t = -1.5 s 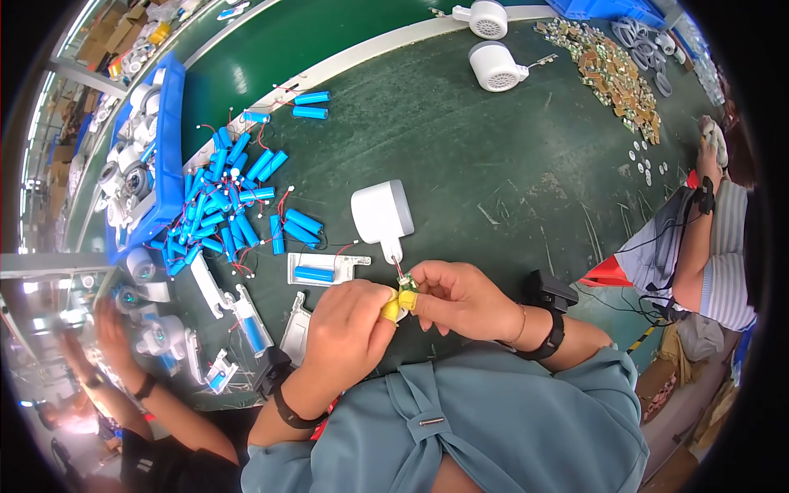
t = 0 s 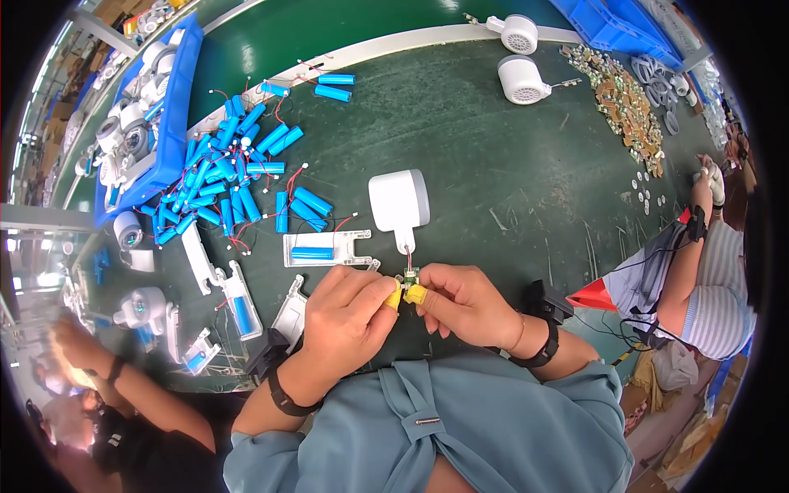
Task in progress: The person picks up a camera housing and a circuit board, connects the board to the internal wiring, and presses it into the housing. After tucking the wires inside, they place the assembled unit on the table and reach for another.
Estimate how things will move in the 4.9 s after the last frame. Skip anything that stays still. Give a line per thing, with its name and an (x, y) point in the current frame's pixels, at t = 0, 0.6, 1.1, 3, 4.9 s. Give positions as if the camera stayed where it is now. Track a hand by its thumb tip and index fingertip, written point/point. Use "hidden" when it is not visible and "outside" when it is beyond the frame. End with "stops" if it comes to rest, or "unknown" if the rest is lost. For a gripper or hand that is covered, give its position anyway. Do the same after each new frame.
white round housing with wired circuit board: (399, 201) (402, 203) (402, 206) (386, 325) (146, 306)
white tray with blue battery: (323, 249) (323, 249) (323, 249) (323, 249) (336, 275)
left hand: (384, 301)/(393, 285) (387, 300)/(392, 284) (386, 304)/(395, 287) (334, 338)/(351, 312) (331, 264)/(339, 245)
right hand: (422, 296)/(417, 303) (422, 296)/(420, 300) (419, 291)/(416, 287) (446, 268)/(433, 263) (458, 158)/(435, 143)

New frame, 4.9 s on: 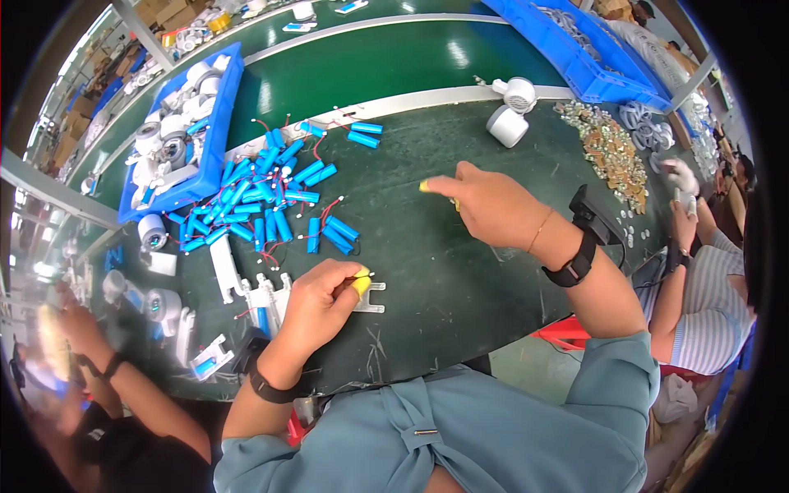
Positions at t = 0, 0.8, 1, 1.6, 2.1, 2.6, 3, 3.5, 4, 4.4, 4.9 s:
white round housing with wired circuit board: hidden (482, 223) (419, 179) (423, 227) (416, 232) (414, 235) (412, 235) (412, 238) (409, 241) (409, 241) (429, 289)
white tray with blue battery: (354, 296) (358, 308) (359, 309) (382, 320) (382, 321) (389, 321) (390, 319) (377, 321) (378, 326) (376, 331) (376, 342)
left hand: (349, 287)/(358, 270) (352, 301)/(358, 281) (355, 301)/(359, 283) (378, 306)/(383, 293) (376, 307)/(382, 295) (380, 313)/(384, 297) (377, 313)/(383, 297) (380, 311)/(381, 290) (376, 311)/(377, 294) (380, 314)/(380, 301) (395, 339)/(402, 325)
right hand: (462, 202)/(444, 190) (526, 188)/(512, 188) (488, 208)/(470, 206) (411, 297)/(399, 306) (408, 302)/(395, 310) (407, 305)/(409, 303) (401, 302)/(398, 294) (392, 313)/(405, 309) (389, 318)/(399, 313) (426, 279)/(431, 219) (427, 305)/(429, 247)

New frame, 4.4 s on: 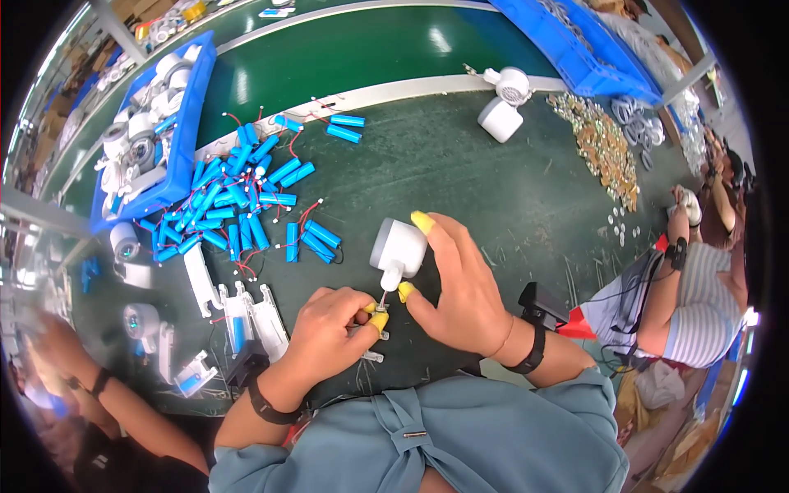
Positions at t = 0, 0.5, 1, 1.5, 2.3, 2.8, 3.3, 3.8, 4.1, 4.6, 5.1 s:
white round housing with wired circuit board: (399, 249) (426, 303) (383, 295) (101, 276) (142, 323) stops
white round housing with wired circuit board: (499, 120) (499, 120) (499, 120) (499, 120) (499, 120) (479, 126) (396, 201) (405, 202) (399, 230) (396, 239) (398, 245)
white tray with blue battery: (366, 344) (370, 356) (375, 370) (115, 307) hidden hidden hidden hidden hidden hidden hidden
white tray with blue battery: (238, 323) (238, 323) (238, 323) (238, 323) (238, 323) (238, 323) (238, 323) (238, 323) (264, 368) (371, 345) (378, 346)
left hand: (369, 323)/(369, 310) (387, 351)/(394, 338) (383, 363)/(389, 348) (90, 291)/(95, 286) (222, 328)/(222, 321) (229, 336)/(226, 331) (231, 332)/(220, 313) (227, 334)/(224, 320) (252, 361)/(251, 348) (361, 327)/(372, 311) (365, 329)/(373, 312)
right hand: (418, 287)/(424, 225) (419, 315)/(424, 259) (402, 324)/(403, 252) (408, 304)/(391, 272) (433, 277)/(418, 258) (467, 138)/(494, 111) (466, 241)/(458, 208) (458, 262)/(447, 250) (418, 301)/(404, 309) (405, 321)/(396, 328) (407, 327)/(405, 327)

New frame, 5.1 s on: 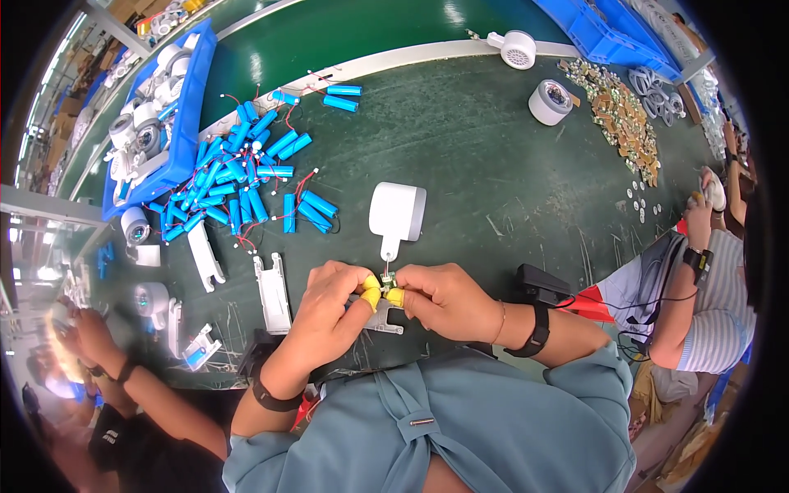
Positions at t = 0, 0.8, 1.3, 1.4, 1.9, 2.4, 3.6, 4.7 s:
white round housing with wired circuit board: (397, 212) (400, 209) (400, 210) (401, 212) (400, 212) (397, 209) (379, 240) (134, 286)
white tray with blue battery: (376, 318) (378, 315) (373, 311) (373, 312) (368, 312) (360, 310) (351, 321) hidden
left hand: (363, 300)/(371, 283) (371, 299)/(381, 279) (363, 296)/(366, 269) (361, 296)/(363, 263) (361, 305)/(359, 260) (372, 292)/(371, 263) (354, 312)/(357, 289) (190, 275)/(183, 259)
right hand: (406, 298)/(404, 298) (405, 294)/(401, 286) (401, 297)/(399, 286) (401, 298)/(399, 286) (399, 296)/(399, 282) (392, 299)/(405, 294) (402, 296)/(408, 289) (412, 290)/(413, 283)

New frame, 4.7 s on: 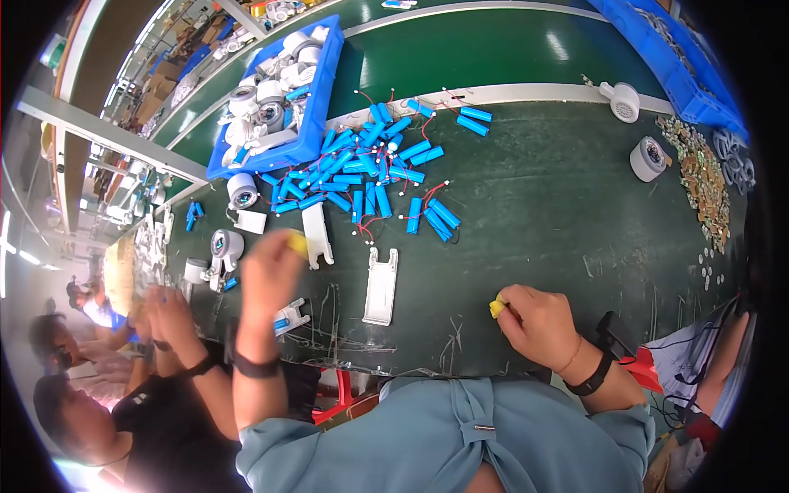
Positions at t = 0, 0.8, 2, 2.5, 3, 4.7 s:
white round housing with wired circuit board: (648, 159) (648, 159) (533, 167) (515, 184) (516, 179) (518, 223)
blue battery with wire lead: hidden hidden hidden (377, 282) (407, 226) (436, 270)
left hand: (292, 251)/(288, 235) (438, 215)/(435, 190) (369, 243)/(374, 224) (365, 253)/(373, 237) (458, 240)/(474, 226) (482, 300)/(501, 283)
right hand: (504, 310)/(507, 304) (532, 291)/(533, 283) (573, 216)/(559, 214) (512, 235)/(502, 233) (507, 229)/(495, 227) (519, 297)/(515, 316)

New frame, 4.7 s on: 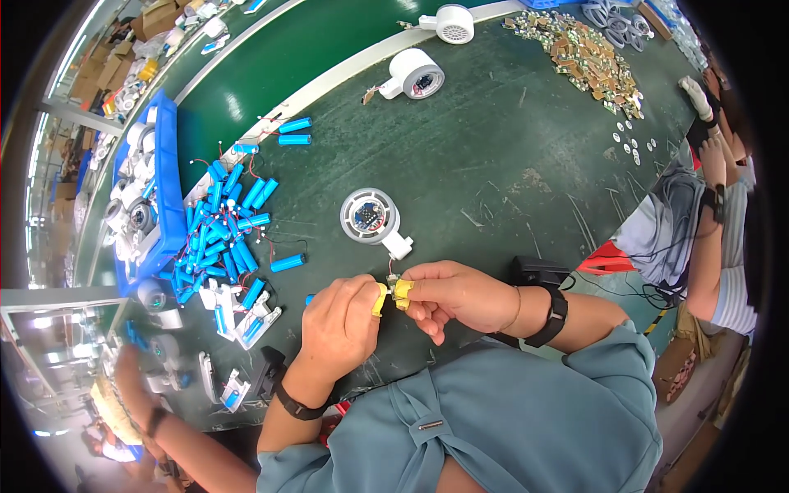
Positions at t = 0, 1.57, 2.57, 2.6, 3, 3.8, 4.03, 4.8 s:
white round housing with wired circuit board: (370, 216) (369, 210) (368, 220) (367, 219) (369, 231) (370, 234) (371, 237) (335, 262)
left hand: (375, 303)/(377, 284) (378, 298)/(375, 279) (382, 309)/(384, 289) (384, 307)/(385, 289) (378, 309)/(383, 298) (378, 312)/(384, 302) (382, 314)/(385, 305) (372, 315)/(372, 304)
right hand: (404, 289)/(411, 308) (408, 293)/(406, 303) (410, 294)/(411, 292) (410, 295)/(410, 293) (408, 313)/(399, 316) (405, 313)/(396, 322) (405, 313)/(397, 324) (393, 273)/(345, 240)

